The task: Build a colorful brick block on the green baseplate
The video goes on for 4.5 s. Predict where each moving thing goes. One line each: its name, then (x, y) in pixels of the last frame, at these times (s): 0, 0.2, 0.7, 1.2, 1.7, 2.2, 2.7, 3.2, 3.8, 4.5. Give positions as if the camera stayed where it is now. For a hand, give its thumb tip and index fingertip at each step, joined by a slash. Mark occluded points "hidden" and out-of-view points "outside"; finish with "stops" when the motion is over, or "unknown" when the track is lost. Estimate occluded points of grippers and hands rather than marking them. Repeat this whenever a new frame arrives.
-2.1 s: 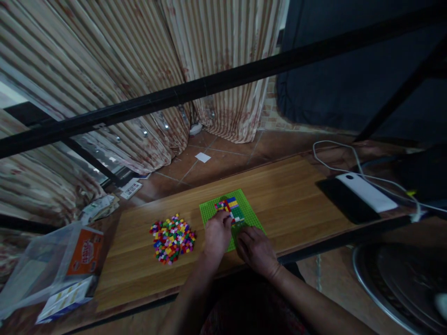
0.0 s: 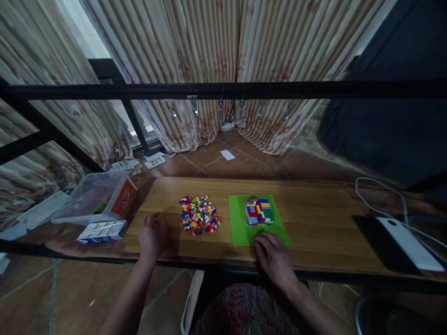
small yellow brick: hidden hidden hidden hidden hidden hidden hidden (199, 223) (219, 249) (230, 263)
left hand: (164, 218)/(162, 214) (164, 214)/(161, 209) (166, 213)/(165, 210) (166, 214)/(165, 210) (166, 215)/(166, 211) (166, 215)/(166, 211) (165, 215)/(166, 212) (187, 227)/(189, 224) (226, 252)/(226, 261) (234, 268)/(239, 271)
right hand: (258, 244)/(254, 242) (241, 247)/(237, 244) (230, 239)/(227, 239) (193, 237)/(194, 233) (202, 227)/(199, 225) (196, 226)/(193, 223) (195, 225)/(194, 224) (201, 222)/(197, 227) (223, 249)/(219, 259) (232, 249)/(225, 256)

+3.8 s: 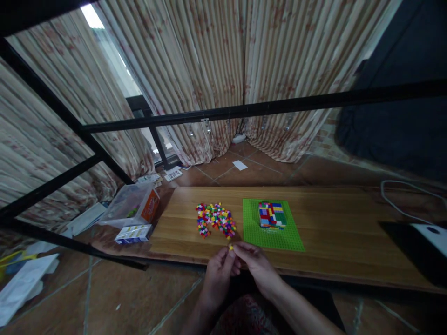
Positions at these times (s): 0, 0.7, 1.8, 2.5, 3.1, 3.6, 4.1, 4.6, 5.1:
small yellow brick: (231, 248) (242, 262) hidden hidden hidden hidden hidden hidden hidden
left hand: (237, 251)/(239, 261) (246, 266)/(251, 270) (215, 230)/(212, 236) (217, 235)/(217, 235) (220, 236)/(223, 230) (219, 235)/(221, 233) stops
right hand: (234, 246)/(231, 257) (243, 248)/(237, 255) (226, 216)/(224, 214) (228, 217)/(226, 218) (227, 222)/(226, 221) (227, 219)/(226, 219) (223, 220)/(222, 221) (215, 215)/(213, 215) (213, 214)/(212, 218)

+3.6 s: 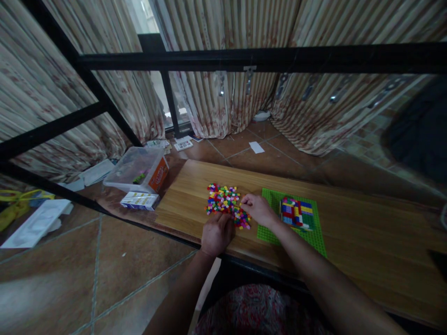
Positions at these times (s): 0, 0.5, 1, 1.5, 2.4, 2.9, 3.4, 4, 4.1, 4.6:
small purple brick: hidden hidden hidden hidden hidden hidden (230, 212) (235, 223) (237, 226) (242, 236)
left hand: (231, 222)/(233, 220) (231, 221)/(232, 221) (230, 223)/(232, 222) (231, 223)/(232, 223) (230, 223)/(231, 224) (229, 224)/(231, 225) (225, 216)/(228, 218) (234, 242)/(237, 247) (235, 241)/(237, 247) (226, 222)/(228, 227)
right hand: (242, 206)/(240, 206) (236, 206)/(235, 207) (228, 199)/(225, 199) (226, 197)/(224, 201) (221, 201)/(217, 200) (221, 201)/(214, 199) (228, 214)/(229, 211) (233, 242)/(234, 245) (233, 243)/(234, 247) (242, 233)/(241, 229)

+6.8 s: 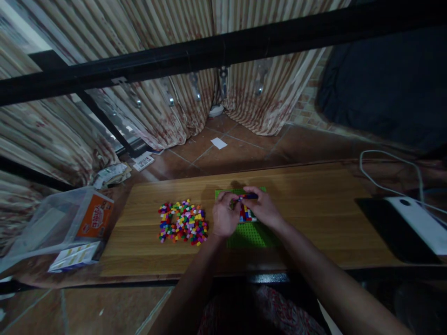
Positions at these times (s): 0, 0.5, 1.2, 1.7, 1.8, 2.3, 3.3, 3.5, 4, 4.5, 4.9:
left hand: (238, 203)/(240, 200) (237, 205)/(239, 201) (191, 255)/(194, 251) (181, 246)/(185, 243) (185, 238)/(189, 237) (187, 230)/(189, 231) (201, 222)/(204, 221) (222, 214)/(225, 214) (241, 204)/(242, 207) (238, 202)/(240, 206) (237, 205)/(238, 205)
right hand: (244, 199)/(243, 190) (242, 200)/(241, 192) (278, 205)/(278, 200) (275, 211)/(274, 207) stops

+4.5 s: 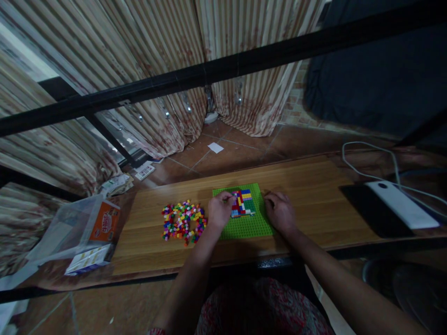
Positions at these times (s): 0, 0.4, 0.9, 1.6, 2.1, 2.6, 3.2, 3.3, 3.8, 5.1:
left hand: (233, 198)/(235, 201) (232, 200)/(234, 201) (233, 200)/(235, 200) (234, 195)/(229, 193) (233, 194)/(228, 193) (196, 236)/(196, 233) (200, 242)/(197, 240) (197, 239)/(196, 237) (178, 224)/(180, 220) (182, 220)/(184, 219)

